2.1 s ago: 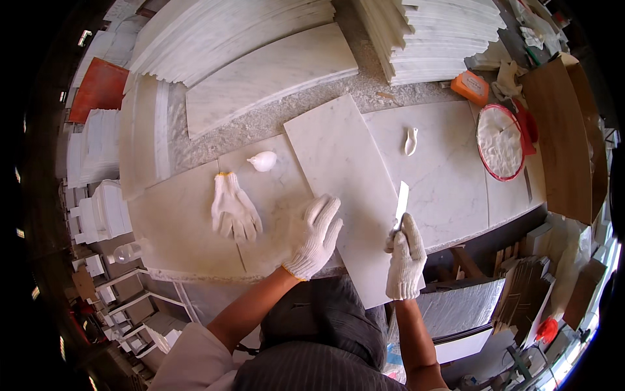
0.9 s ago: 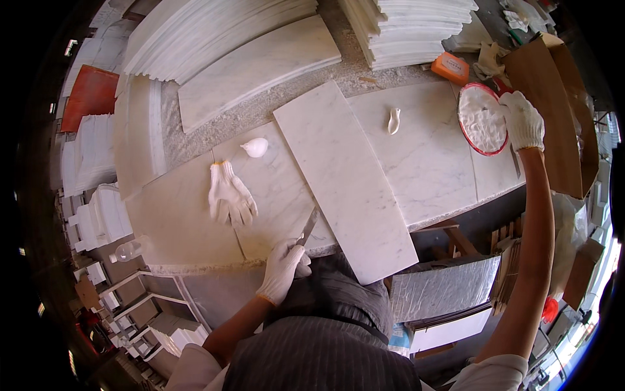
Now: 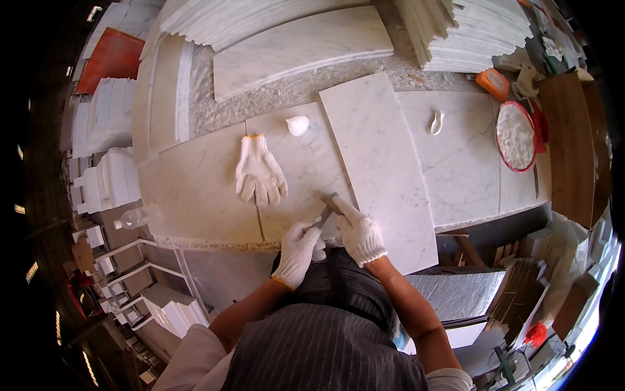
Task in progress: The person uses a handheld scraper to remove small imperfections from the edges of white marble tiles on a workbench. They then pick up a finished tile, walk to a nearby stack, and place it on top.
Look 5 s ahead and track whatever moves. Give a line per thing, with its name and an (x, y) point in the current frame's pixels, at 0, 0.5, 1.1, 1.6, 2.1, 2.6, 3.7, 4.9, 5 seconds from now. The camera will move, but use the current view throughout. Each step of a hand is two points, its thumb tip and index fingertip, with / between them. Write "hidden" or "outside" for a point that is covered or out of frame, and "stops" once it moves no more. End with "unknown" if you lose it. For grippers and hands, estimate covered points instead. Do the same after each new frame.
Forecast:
long metal scraper blade: (323, 216) (323, 209) (320, 206) (323, 207) (321, 210) (323, 210) (319, 208) (301, 211) (313, 215)
metal putty blade: (328, 201) (321, 212) (320, 219) (321, 216) (326, 206) (336, 200) (340, 203) (343, 215) (348, 211)
left hand: (317, 230)/(319, 232) (318, 226)/(320, 226) (317, 226)/(317, 227) (317, 225)/(316, 227) (316, 224)/(316, 225) (317, 223)/(317, 225) (307, 226)/(307, 217) (290, 227)/(287, 220) (304, 233)/(302, 225)
right hand: (341, 221)/(336, 204) (337, 226)/(331, 208) (339, 225)/(331, 207) (342, 226)/(331, 207) (344, 225)/(339, 206) (346, 219)/(342, 201) (351, 222)/(348, 201) (353, 234)/(349, 215) (357, 230)/(356, 209)

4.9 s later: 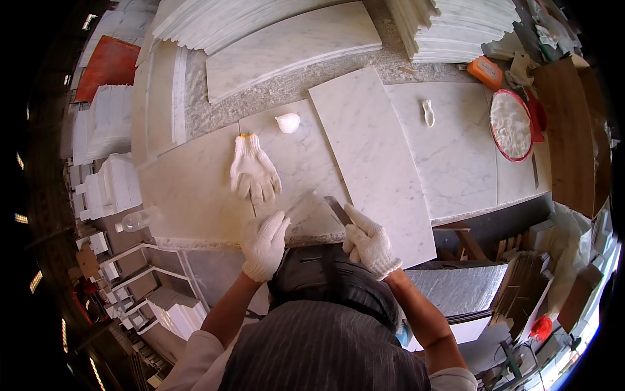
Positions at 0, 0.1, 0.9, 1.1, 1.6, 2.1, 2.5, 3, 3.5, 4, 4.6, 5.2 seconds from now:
long metal scraper blade: (296, 207) (307, 210) (330, 185) (359, 198) (390, 190) (468, 213) (432, 211) stops
metal putty blade: (338, 210) (343, 206) (526, 159) (525, 153) stops
small folded white sandpaper: (428, 113) (428, 113) (428, 113) (428, 113) (428, 113) (428, 113) (434, 111) (370, 62) (372, 79) (358, 118) (386, 194) (365, 154)
left hand: (285, 223)/(283, 216) (299, 229)/(296, 220) (313, 202)/(312, 195) (345, 209)/(344, 202) (367, 206)/(369, 202) (423, 163)/(423, 150) (428, 129)/(431, 111) (368, 76)/(370, 72) (362, 81)/(363, 81) (351, 133)/(350, 127) (370, 194)/(375, 192) (355, 167)/(359, 162)
right hand: (349, 228)/(345, 210) (352, 224)/(352, 204) (533, 180)/(527, 181) (534, 161)/(534, 167) (466, 202)/(471, 187) (456, 205)/(438, 197) (420, 202)/(419, 194) stops

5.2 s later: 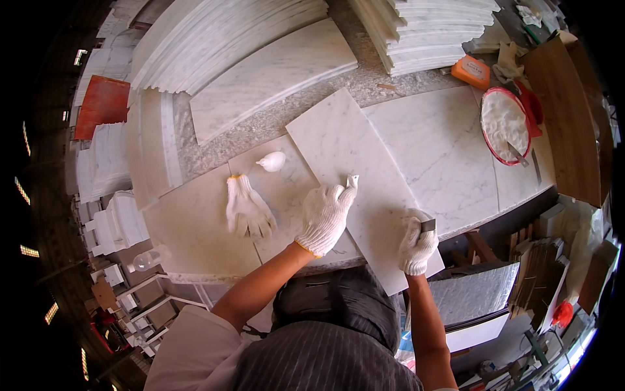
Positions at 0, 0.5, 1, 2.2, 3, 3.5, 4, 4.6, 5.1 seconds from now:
long metal scraper blade: (428, 226) (429, 224) (428, 223) (425, 226) (442, 237) (456, 284) (455, 280) (446, 253) (476, 199)
small folded white sandpaper: (352, 183) (322, 130) (346, 147) (363, 85) (365, 139) (435, 122) stops
left hand: (345, 195)/(348, 190) (323, 152)/(327, 146) (335, 159)/(342, 148) (354, 91)/(354, 88) (352, 157)/(355, 150) (416, 125)/(422, 119) (376, 104)/(364, 78) (362, 118)/(346, 89) (400, 270)/(413, 262)
right hand: (414, 221)/(411, 213) (413, 220)/(411, 212) (413, 220)/(412, 212) (411, 221)/(410, 212) (427, 233)/(421, 226) (442, 282)/(443, 270) (439, 280)/(450, 263) (437, 266)/(436, 257) (483, 218)/(493, 196)

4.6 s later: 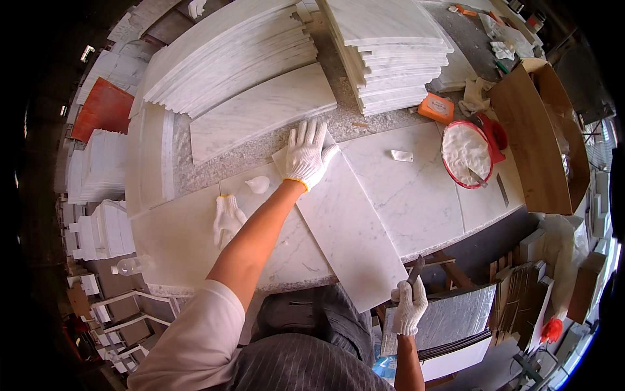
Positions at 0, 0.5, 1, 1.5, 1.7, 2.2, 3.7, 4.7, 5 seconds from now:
long metal scraper blade: (415, 272) (441, 221) (403, 233) (388, 241) (376, 242) (374, 240) hidden (469, 160) (469, 160)
small folded white sandpaper: (401, 155) (401, 155) (401, 155) (390, 140) (325, 131) (330, 123) (383, 173) stops
left hand: (341, 152)/(329, 126) (371, 289)/(383, 282) (375, 203)/(382, 192) (374, 145)/(376, 143) (321, 141)/(321, 136) (325, 129)/(324, 129) (367, 297)/(370, 290) (300, 256)/(303, 251) (300, 252)/(299, 262)
right hand: (406, 283)/(406, 276) (447, 236)/(456, 217) (402, 248)/(412, 234) (386, 256)/(397, 243) (380, 257)/(388, 242) (380, 255)/(385, 240) (474, 164)/(475, 155) (405, 301)/(400, 293) (392, 291)/(379, 285)

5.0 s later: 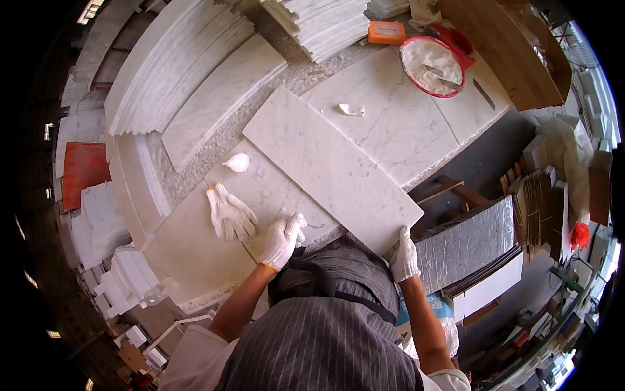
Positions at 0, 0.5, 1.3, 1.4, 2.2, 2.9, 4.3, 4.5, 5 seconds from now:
white marble tile: (330, 169) (330, 172) (271, 166) (264, 174) (149, 230) (130, 204) stops
left hand: (300, 216)/(303, 227) (303, 183)/(320, 184) (250, 204)/(253, 191) (242, 210)/(246, 196) (163, 276)/(167, 261) (142, 247)/(147, 241) (199, 268)/(193, 265) stops
right hand: (407, 227)/(392, 225) (409, 229)/(393, 229) (436, 162)/(385, 170) (422, 158)/(368, 171) (151, 235)/(152, 227) (134, 202)/(136, 198) (145, 221)/(136, 212) (135, 194)/(127, 188) (139, 226)/(148, 221)

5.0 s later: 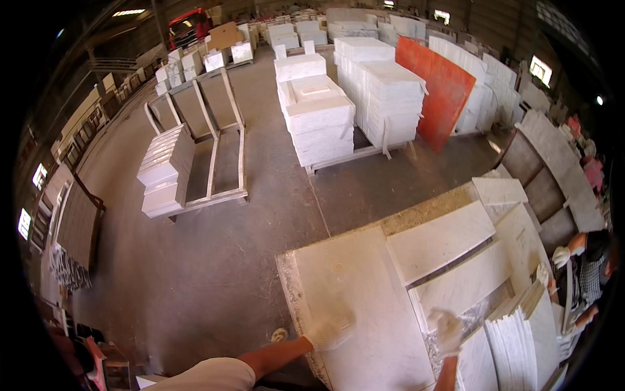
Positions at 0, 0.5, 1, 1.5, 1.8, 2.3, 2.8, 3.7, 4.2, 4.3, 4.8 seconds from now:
left hand: (348, 336)/(356, 326) (261, 288)/(266, 281) (210, 239)/(220, 225) (234, 154)/(245, 157) (224, 118)/(234, 123) (251, 99)/(251, 98) (270, 81)/(270, 86) (277, 74)/(275, 79) stops
right hand: (438, 314)/(431, 313) (281, 309)/(276, 306) (214, 212)/(208, 212) (214, 149)/(214, 141) (263, 132)/(261, 135) (264, 95)/(256, 102) (309, 83)/(305, 85) (327, 66)/(332, 69) stops

